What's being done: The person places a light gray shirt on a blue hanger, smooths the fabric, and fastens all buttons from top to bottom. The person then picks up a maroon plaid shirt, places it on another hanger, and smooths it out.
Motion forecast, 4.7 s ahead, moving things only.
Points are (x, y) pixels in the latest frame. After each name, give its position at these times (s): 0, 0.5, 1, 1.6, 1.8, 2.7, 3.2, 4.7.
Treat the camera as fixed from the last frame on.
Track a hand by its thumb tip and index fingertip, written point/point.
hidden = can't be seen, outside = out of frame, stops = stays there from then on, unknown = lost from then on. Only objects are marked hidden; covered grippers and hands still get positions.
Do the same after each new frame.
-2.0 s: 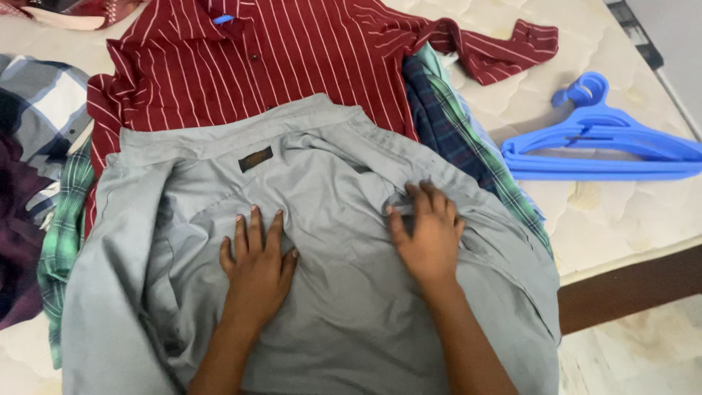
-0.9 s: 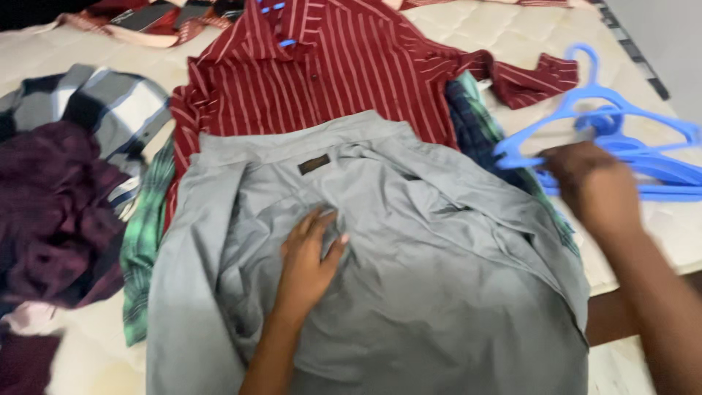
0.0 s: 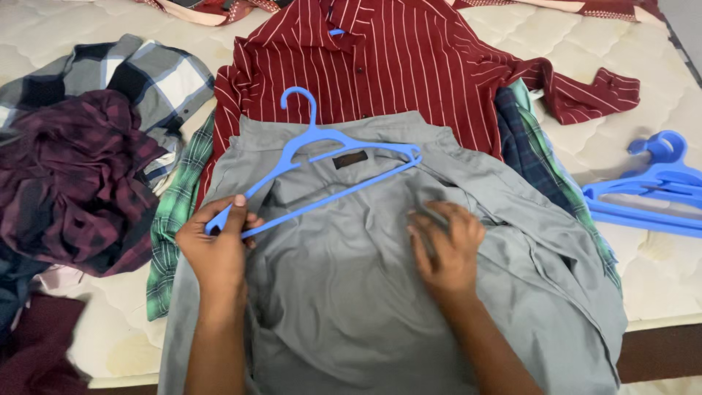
light gray shirt: (378, 274) (375, 272) (382, 288) (380, 289) (393, 286) (411, 270) (403, 258) (412, 254)
blue plastic hanger: (316, 167) (315, 174) (345, 200) (348, 185) (352, 168) (362, 149) (356, 150) (357, 127)
left hand: (241, 199)/(243, 200) (245, 204)/(247, 204) (306, 210)/(281, 185) (245, 213)/(225, 203) (299, 216)/(276, 201) (373, 266)/(379, 259) (318, 159)/(318, 137) (350, 381)/(320, 343)
right hand: (414, 232)/(415, 216) (429, 146)/(440, 135) (359, 231)/(350, 195) (358, 218)/(366, 210) (362, 202)/(366, 198) (352, 191)/(357, 182) (390, 160)/(390, 154) (336, 280)/(349, 262)

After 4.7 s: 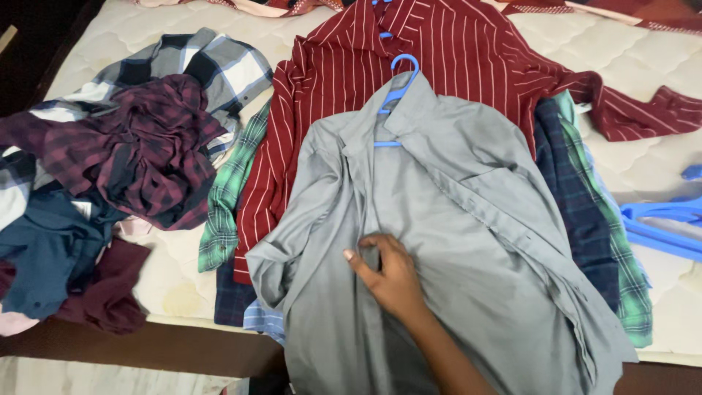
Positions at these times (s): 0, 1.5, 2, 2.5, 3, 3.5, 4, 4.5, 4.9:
light gray shirt: (428, 247) (412, 254) (410, 253) (408, 248) (406, 249) (404, 250) (408, 254) (420, 257) (423, 260)
left hand: (349, 345)/(327, 306) (238, 258)/(231, 253) (375, 235)/(378, 200) (376, 235)/(393, 196) (384, 244)/(386, 200) (387, 243)/(382, 202) (395, 235)/(399, 196) (415, 262)/(435, 215) (445, 271)/(463, 232)
right hand: (349, 256)/(364, 243) (375, 259)/(377, 219) (381, 257)/(395, 218) (374, 256)/(394, 215) (373, 256)/(392, 216) (374, 257)/(393, 217) (415, 261)/(426, 216) (497, 280)/(514, 266) (456, 311)/(473, 292)

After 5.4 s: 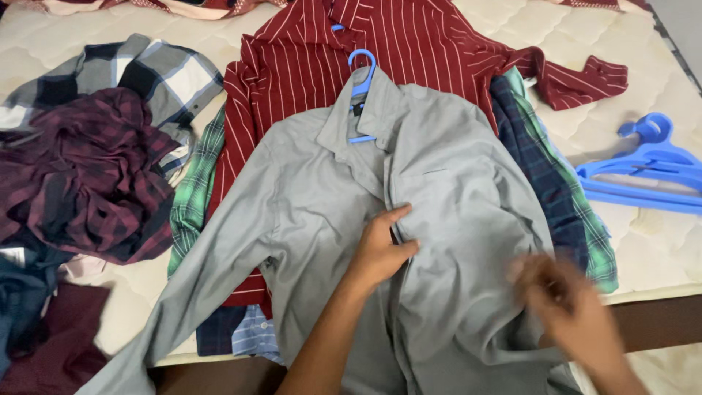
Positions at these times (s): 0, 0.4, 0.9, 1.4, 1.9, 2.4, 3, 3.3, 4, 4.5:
light gray shirt: (404, 244) (402, 246) (402, 246) (395, 242) (399, 239) (390, 238) (391, 235) (392, 238) (396, 237) (390, 238)
left hand: (412, 245)/(407, 207) (393, 259)/(418, 218) (411, 254)/(417, 224) (389, 228)/(386, 209) (386, 231)/(379, 210) (377, 215)/(358, 190) (375, 206)/(357, 178) (359, 158)/(349, 153) (393, 208)/(380, 181) (365, 230)/(357, 201)
right hand: (514, 288)/(533, 268) (585, 240)/(579, 243) (619, 162)/(619, 168) (399, 242)/(399, 235) (390, 243)/(398, 226) (417, 241)/(410, 218) (416, 235)/(410, 220) (416, 236)/(410, 219) (412, 235)/(409, 221) (402, 231)/(408, 228)

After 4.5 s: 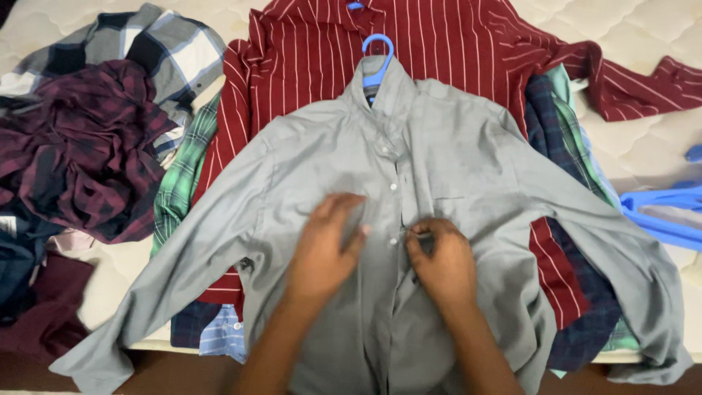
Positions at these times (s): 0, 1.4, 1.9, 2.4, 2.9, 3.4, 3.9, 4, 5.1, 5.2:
light gray shirt: (395, 239) (389, 242) (381, 241) (381, 235) (384, 239) (384, 239) (386, 245) (386, 246) (387, 239) (388, 240)
left hand: (364, 230)/(360, 197) (344, 214)/(337, 197) (360, 215)/(363, 187) (353, 218)/(362, 206) (360, 209)/(342, 189) (363, 217)/(352, 195) (372, 211)/(366, 196) (372, 211)/(365, 202) (367, 215)/(363, 205) (365, 214)/(362, 205)
right hand: (409, 234)/(417, 231) (389, 227)/(398, 214) (378, 223)/(374, 212) (379, 217)/(382, 206) (387, 219)/(395, 195) (405, 206)/(407, 207) (396, 211)/(398, 203) (393, 214)/(395, 201) (401, 203)/(403, 208) (394, 201)/(399, 208)

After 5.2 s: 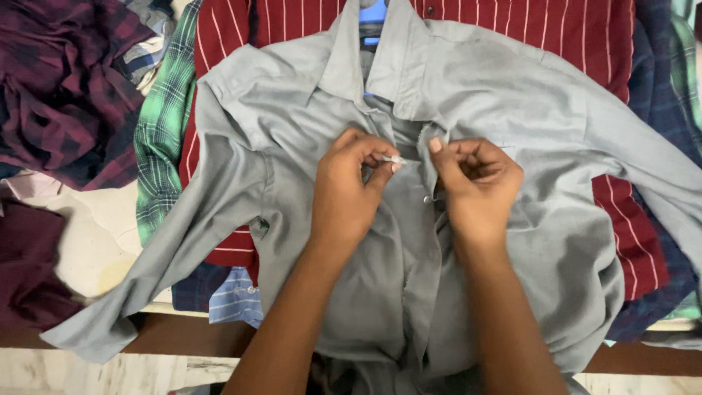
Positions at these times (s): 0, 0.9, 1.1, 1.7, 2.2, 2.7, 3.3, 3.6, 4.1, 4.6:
right hand: (435, 146)/(441, 155) (423, 160)/(429, 157) (406, 160)/(418, 158) (412, 160)/(417, 156) (412, 162)/(409, 157) (407, 166)/(406, 156) (417, 161)/(416, 160) (416, 156)/(417, 167) (410, 161)/(411, 156) (410, 165)/(407, 157)

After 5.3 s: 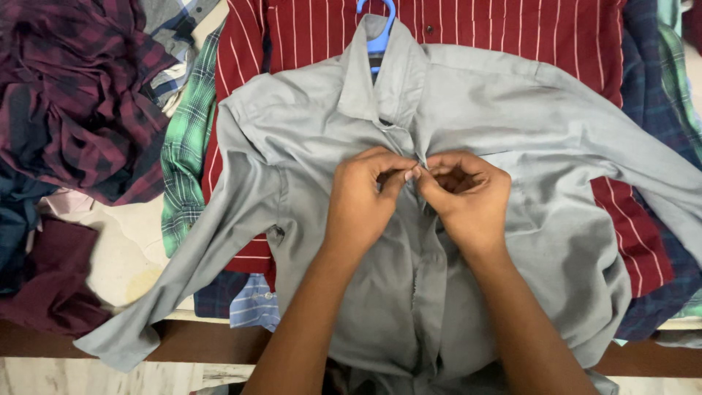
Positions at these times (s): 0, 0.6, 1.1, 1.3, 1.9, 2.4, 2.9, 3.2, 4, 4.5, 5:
left hand: (410, 172)/(415, 163) (413, 179)/(433, 145) (402, 178)/(408, 159) (405, 173)/(408, 162) (405, 171)/(406, 163) (408, 172)/(405, 166) (409, 174)/(405, 168) (407, 176)/(406, 167) (409, 164)/(414, 158) stops
right hand: (420, 172)/(425, 163) (415, 180)/(432, 178) (419, 178)/(425, 165) (420, 177)/(426, 162) (423, 173)/(424, 163) (424, 174)/(425, 165) (424, 174)/(425, 165) (423, 174)/(425, 167) (423, 180)/(424, 172) (427, 177)/(429, 169) (423, 188)/(424, 177)

